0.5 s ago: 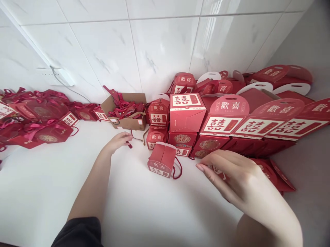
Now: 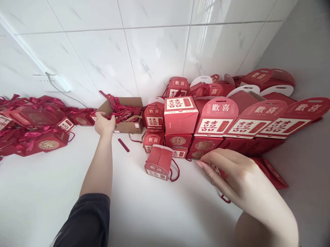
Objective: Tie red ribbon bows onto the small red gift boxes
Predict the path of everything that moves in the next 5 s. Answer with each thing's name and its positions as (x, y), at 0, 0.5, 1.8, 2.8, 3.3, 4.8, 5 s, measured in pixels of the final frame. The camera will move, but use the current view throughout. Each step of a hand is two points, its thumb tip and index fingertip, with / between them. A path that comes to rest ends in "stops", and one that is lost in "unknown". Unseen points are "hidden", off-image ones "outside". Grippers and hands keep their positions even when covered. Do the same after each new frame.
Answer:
long red satin ribbon: hidden hidden (184, 140) (171, 163) (165, 150) (173, 152) (161, 159)
right hand: (203, 165)/(207, 172) (204, 165)/(208, 171) (238, 136)/(224, 143) (216, 140)/(213, 135) (167, 161)/(165, 169) (222, 171)/(224, 173) (210, 168)/(205, 149)

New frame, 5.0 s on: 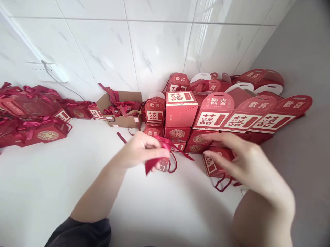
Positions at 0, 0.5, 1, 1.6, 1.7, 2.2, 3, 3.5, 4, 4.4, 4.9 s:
small red gift box with cord handle: (161, 163) (161, 157) (155, 159) (158, 163) (159, 164) (158, 161) (159, 160) (159, 162) (158, 161) (151, 158) (151, 158)
long red satin ribbon: (162, 146) (236, 181) (203, 171) (193, 170) (197, 173) (196, 169) (195, 165) (190, 173) (189, 173) (174, 163) (167, 157)
left hand: (168, 152)/(165, 158) (166, 159)/(165, 147) (145, 145)/(152, 143) (166, 158)/(162, 159) (166, 159)/(162, 160) (166, 159)/(161, 161) (167, 159)/(163, 153) (161, 149)/(163, 155) (163, 152)/(163, 156) (151, 143)/(150, 147) (152, 146)/(152, 149)
right hand: (207, 156)/(203, 139) (244, 155)/(230, 157) (198, 147)/(201, 158) (184, 154)/(191, 166) (183, 154)/(190, 165) (179, 153)/(185, 163) (181, 148)/(185, 160) (174, 151)/(176, 163) (173, 154)/(176, 164) (167, 145)/(163, 145) (157, 166)/(156, 137)

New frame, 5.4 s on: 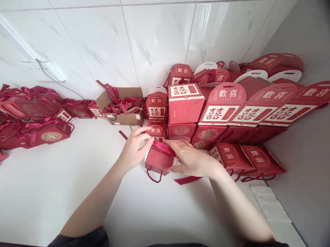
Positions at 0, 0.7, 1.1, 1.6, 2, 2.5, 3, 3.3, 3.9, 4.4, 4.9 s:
long red satin ribbon: (165, 148) (162, 156) (160, 156) (161, 156) (161, 156) (161, 156) (161, 156) (161, 155) (160, 154) (168, 160) (167, 160)
left hand: (153, 139)/(154, 145) (151, 151)/(152, 147) (151, 151)/(153, 149) (151, 151)/(152, 150) (152, 152)/(152, 152) (151, 152)/(152, 152) (152, 152)/(152, 153) (151, 153)/(152, 152) (153, 151)/(152, 152) (142, 140)/(140, 144) (112, 137)/(108, 138)
right hand: (168, 169)/(163, 141) (161, 153)/(157, 156) (161, 151)/(156, 154) (161, 153)/(156, 157) (161, 151)/(155, 155) (160, 152)/(156, 155) (160, 153)/(156, 157) (160, 151)/(155, 155) (159, 151)/(153, 154) (163, 151)/(160, 149) (172, 160)/(166, 154)

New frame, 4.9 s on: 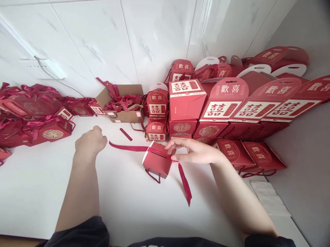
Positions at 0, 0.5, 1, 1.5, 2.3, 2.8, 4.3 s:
long red satin ribbon: (168, 156) (171, 161) (164, 152) (162, 152) (157, 154) (152, 156) (154, 148)
left hand: (113, 134)/(109, 135) (151, 161)/(153, 156) (148, 148)/(140, 153) (152, 148)/(147, 154) (153, 153)/(146, 157) (152, 154)/(147, 158) (156, 153)/(142, 154)
right hand: (173, 156)/(167, 151) (176, 162)/(174, 171) (184, 153)/(183, 156) (176, 149)/(176, 160) (164, 161)/(165, 152) (166, 167)/(167, 165) (168, 155)/(166, 160)

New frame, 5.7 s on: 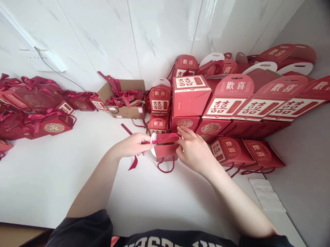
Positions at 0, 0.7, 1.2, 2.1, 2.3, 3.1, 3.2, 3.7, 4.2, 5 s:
small red gift box with cord handle: (166, 149) (167, 150) (170, 148) (167, 153) (168, 152) (174, 152) (175, 153) (172, 157) (176, 163) (176, 169)
long red satin ribbon: (161, 138) (157, 142) (168, 141) (163, 144) (162, 145) (169, 145) (169, 147) (169, 148) (174, 156) (180, 134)
left hand: (156, 146)/(148, 151) (159, 138)/(151, 148) (160, 142)/(154, 149) (161, 144)/(157, 148) (161, 145)/(157, 149) (164, 143)/(163, 147) (165, 145)/(165, 149) (163, 145)/(156, 149) (166, 155)/(162, 161) (183, 128)/(176, 123)
right hand: (182, 145)/(177, 144) (174, 149)/(171, 147) (182, 136)/(184, 145) (179, 151)/(177, 154) (179, 150)/(175, 151) (183, 138)/(180, 139) (179, 140)/(177, 141) (184, 140)/(182, 139) (183, 143)/(181, 142) (192, 124)/(205, 100)

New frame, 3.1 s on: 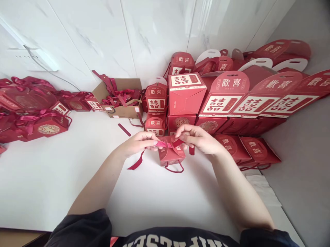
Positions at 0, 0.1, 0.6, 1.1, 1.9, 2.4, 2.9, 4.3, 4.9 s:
small red gift box with cord handle: (171, 152) (172, 152) (169, 157) (172, 163) (171, 170) (172, 168) (171, 166) (173, 163) (177, 160)
long red satin ribbon: (166, 145) (166, 147) (166, 148) (171, 156) (175, 134) (181, 129) (181, 130) (193, 128) (196, 126)
left hand: (161, 143)/(160, 146) (162, 145)/(162, 148) (159, 145)/(153, 149) (163, 155)/(158, 161) (178, 128)/(171, 122) (186, 120)/(182, 120) (186, 115)/(186, 106) (175, 166)/(176, 150) (182, 157)/(181, 156)
right hand: (180, 137)/(177, 138) (175, 139)/(174, 140) (181, 139)/(179, 138) (179, 143)/(178, 142) (186, 123)/(200, 98) (192, 116)/(206, 97) (188, 114)/(189, 115) (202, 118)/(205, 122) (200, 119)/(203, 125)

